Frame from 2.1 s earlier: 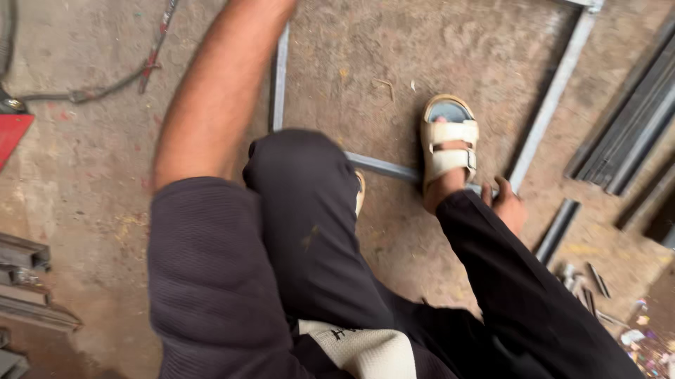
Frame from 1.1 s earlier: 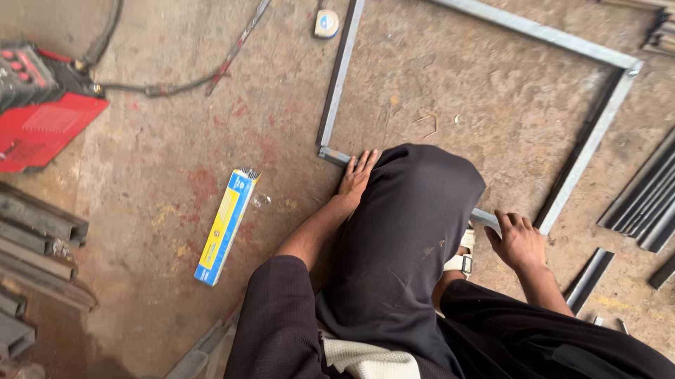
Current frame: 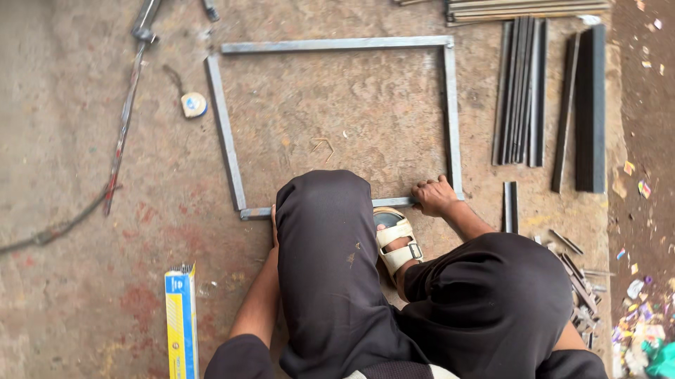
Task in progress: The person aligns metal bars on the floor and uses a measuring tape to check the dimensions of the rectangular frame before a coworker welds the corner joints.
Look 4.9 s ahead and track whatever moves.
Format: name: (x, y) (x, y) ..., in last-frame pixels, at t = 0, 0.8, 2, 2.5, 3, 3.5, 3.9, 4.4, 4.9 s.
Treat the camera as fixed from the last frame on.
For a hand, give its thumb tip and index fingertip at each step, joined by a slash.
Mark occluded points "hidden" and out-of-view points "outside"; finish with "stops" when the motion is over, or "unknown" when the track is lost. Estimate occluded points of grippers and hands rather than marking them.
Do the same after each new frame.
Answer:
long steel angle bar: (382, 203) (371, 156) (348, 158) (348, 164) (283, 136) (266, 41) (325, 17) (376, 43) (481, 163)
left hand: (304, 222)/(290, 206) (297, 219)/(281, 210) (309, 211)/(295, 205) (309, 209)/(300, 198) (265, 145)/(269, 135) (291, 83)/(288, 76) (331, 94)/(329, 74) (369, 74)/(370, 46) (202, 132)/(175, 133)
right hand: (415, 209)/(418, 194) (421, 169)/(433, 167) (426, 194)/(433, 188) (429, 198)/(436, 193) (482, 169)/(499, 150) (361, 74)/(389, 26) (335, 9)/(317, 29) (368, 125)/(359, 122) (464, 167)/(461, 176)

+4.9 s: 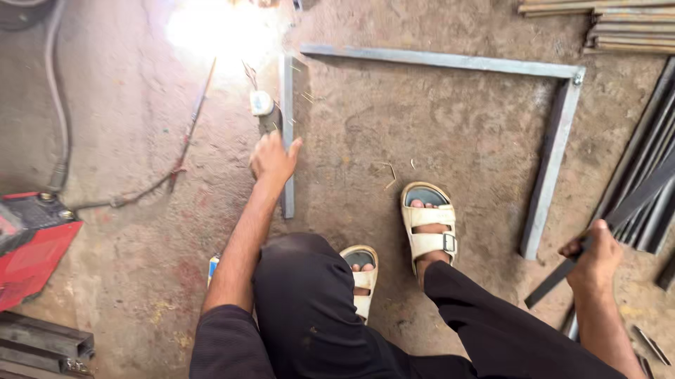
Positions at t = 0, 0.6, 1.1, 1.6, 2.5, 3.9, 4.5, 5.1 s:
long steel angle bar: (617, 219) (661, 234) (606, 204) (601, 180) stops
short steel angle bar: (287, 135) (287, 131) (275, 136) (382, 157) (608, 209) (578, 218) (581, 218) (585, 236)
left hand: (301, 139)/(277, 136) (296, 171)/(279, 174) (278, 181)/(258, 184) (333, 162)/(327, 143) (406, 175)/(414, 133) (397, 166)/(402, 133) (398, 169)/(400, 138) (407, 140)/(402, 115)
right hand: (591, 221)/(585, 232) (620, 247)/(610, 266) (578, 243)/(593, 261) (508, 191)/(549, 168) (579, 222)/(603, 232) (574, 216)/(587, 225) (564, 220)/(603, 228) (614, 207)/(653, 211)

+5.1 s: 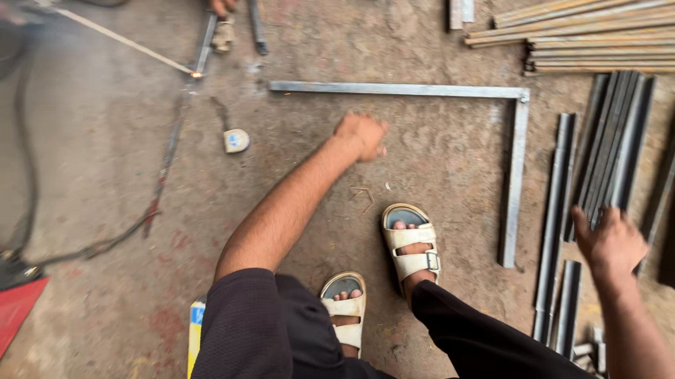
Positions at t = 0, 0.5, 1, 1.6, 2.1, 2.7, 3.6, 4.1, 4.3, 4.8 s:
L-shaped welded steel piece: (456, 15) (456, 15) (456, 15) (456, 15) (456, 15) (456, 15) outside outside outside outside
left hand: (383, 153)/(378, 130) (406, 80)/(388, 57) (403, 73)/(377, 51) (400, 87)/(378, 65) (396, 91)/(374, 65) (395, 90)/(372, 65) (400, 90)/(378, 68) (403, 89)/(379, 66) (403, 86)/(378, 64) (398, 78)/(374, 49)
right hand: (572, 212)/(605, 215) (585, 129)/(621, 116) (460, 40)/(488, 30) (453, 62)/(469, 49) (452, 70)/(474, 51) (474, 58)/(496, 54) (428, 77)/(453, 68) (445, 19)/(446, 24) (467, 29)/(468, 33) (619, 124)/(621, 134)

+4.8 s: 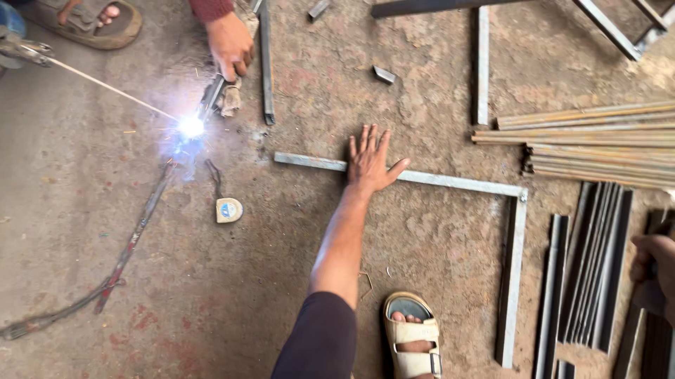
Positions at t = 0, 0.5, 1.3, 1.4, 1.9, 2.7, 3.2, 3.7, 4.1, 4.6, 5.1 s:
L-shaped welded steel piece: (454, 5) outside (367, 232) (354, 233) (335, 254) (250, 296) (316, 292) (319, 268) (327, 298) (321, 279) (328, 266)
left hand: (408, 157)/(384, 124) (377, 163)/(371, 115) (554, 286)/(537, 260) (536, 276)/(502, 251) (344, 267)/(322, 270) (185, 235)/(164, 231) (308, 175)/(292, 183) (302, 173)/(289, 174) (279, 198)/(268, 186) (298, 177)/(280, 161) (312, 199)/(294, 194)
right hand: (615, 226)/(618, 236) (628, 243)/(640, 228) (661, 243)/(671, 224) (667, 223)/outside (445, 246)/(455, 198) (372, 212)/(373, 194) (450, 292)/(454, 281) (443, 291)/(448, 273) (472, 291)/(486, 264) (457, 294)/(464, 266) (469, 286)/(474, 274)

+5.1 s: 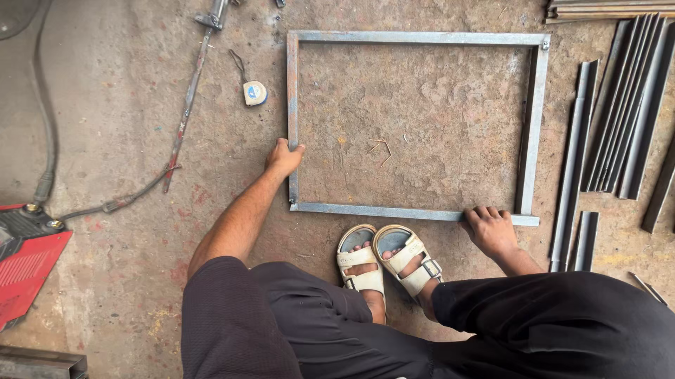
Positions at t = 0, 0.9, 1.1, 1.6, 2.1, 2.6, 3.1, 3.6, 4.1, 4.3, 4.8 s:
left hand: (302, 147)/(285, 144) (309, 167)/(291, 163) (306, 163)/(287, 155) (299, 163)/(283, 156) (301, 175)/(285, 168) (301, 176)/(284, 165) (303, 178)/(287, 168) (295, 164)/(278, 160) (290, 172)/(276, 168) (293, 172)/(282, 167) (302, 170)/(285, 163)
right hand: (463, 226)/(470, 214) (471, 228)/(473, 217) (493, 213)/(491, 206) (530, 204)/(553, 215) (532, 211)/(550, 218) (520, 211)/(535, 215) (520, 215)/(541, 220) (545, 221)/(541, 213) (542, 226)/(538, 217) (541, 227)/(538, 218) (538, 224)/(542, 221)

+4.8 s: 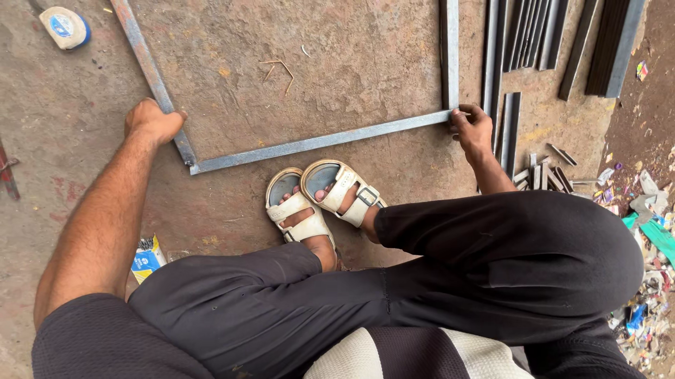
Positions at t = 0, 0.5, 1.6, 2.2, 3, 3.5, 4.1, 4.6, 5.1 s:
L-shaped welded steel piece: (213, 164) (216, 170) (219, 172) (216, 166) (215, 162) (200, 141) (210, 146) (203, 149) (194, 156)
left hand: (182, 116)/(156, 111) (193, 118)/(165, 121) (185, 124)/(163, 123) (187, 116)/(171, 119) (179, 108)/(141, 92) (68, 52)/(17, 18) (124, 130)/(89, 103) (148, 127)/(119, 97) (139, 130)/(111, 106)
right hand: (454, 113)/(458, 108) (450, 115)/(452, 111) (450, 119)/(453, 117) (450, 108)/(457, 102) (447, 108)/(453, 101) (446, 99)/(461, 92) (451, 93)/(459, 85) (441, 94)/(447, 89) (430, 91)/(436, 89)

